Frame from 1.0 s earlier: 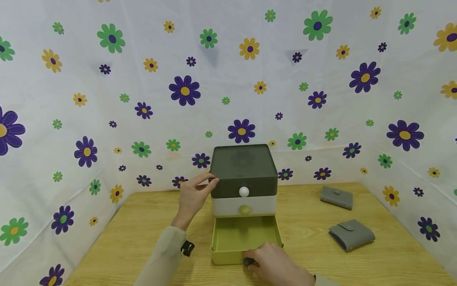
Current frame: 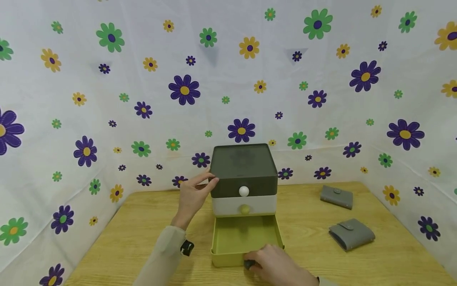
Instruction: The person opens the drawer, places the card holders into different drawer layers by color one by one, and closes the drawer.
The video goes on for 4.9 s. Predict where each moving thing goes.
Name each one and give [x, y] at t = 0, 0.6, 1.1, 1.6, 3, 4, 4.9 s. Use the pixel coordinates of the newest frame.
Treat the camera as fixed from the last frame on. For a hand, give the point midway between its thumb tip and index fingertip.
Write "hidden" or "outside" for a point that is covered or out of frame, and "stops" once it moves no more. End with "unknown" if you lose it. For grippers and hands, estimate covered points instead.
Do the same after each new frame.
gray card holder: [352, 234] [352, 234] [352, 234] [352, 234] [350, 235] [342, 234] [329, 224]
right hand: [239, 259] [249, 243] [262, 230] [278, 226] [344, 230] [334, 232] [320, 222]

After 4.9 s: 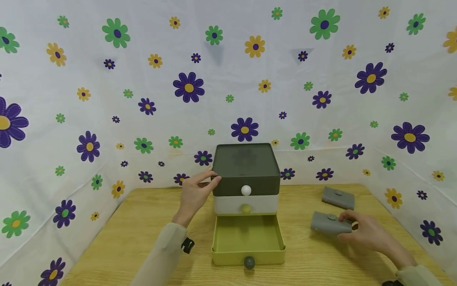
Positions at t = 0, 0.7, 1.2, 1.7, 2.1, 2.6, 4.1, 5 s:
gray card holder: [332, 225] [313, 222] [297, 223] [276, 230] [261, 233] [251, 237] [234, 231] [235, 235]
right hand: [322, 223] [306, 219] [292, 220] [272, 226] [256, 227] [246, 228] [231, 226] [242, 218]

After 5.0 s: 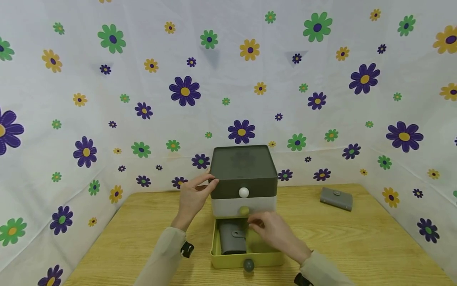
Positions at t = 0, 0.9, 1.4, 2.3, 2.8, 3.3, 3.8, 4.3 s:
right hand: [240, 220] [263, 211] [272, 212] [292, 208] [310, 200] [324, 197] [327, 200] [326, 203]

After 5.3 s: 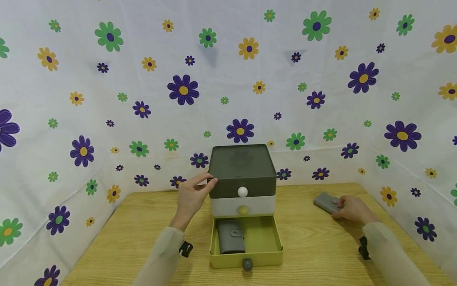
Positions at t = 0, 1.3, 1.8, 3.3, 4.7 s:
gray card holder: [329, 204] [314, 199] [306, 198] [285, 222] [255, 231]
right hand: [321, 208] [307, 200] [301, 199] [285, 220] [254, 227]

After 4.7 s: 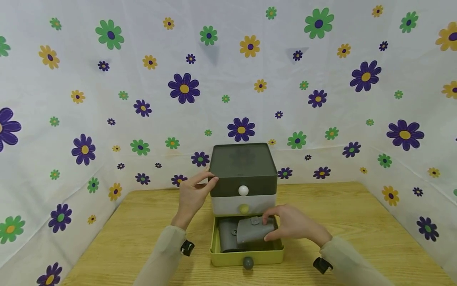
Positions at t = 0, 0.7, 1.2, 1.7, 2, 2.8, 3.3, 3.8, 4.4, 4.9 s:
yellow-green drawer: [246, 241] [246, 241] [246, 241] [246, 241] [246, 241] [247, 240] [247, 241] [246, 241] [245, 233] [243, 226]
right hand: [255, 226] [247, 225] [248, 226] [251, 225] [250, 230] [240, 254] [240, 262] [241, 259] [239, 239] [236, 229]

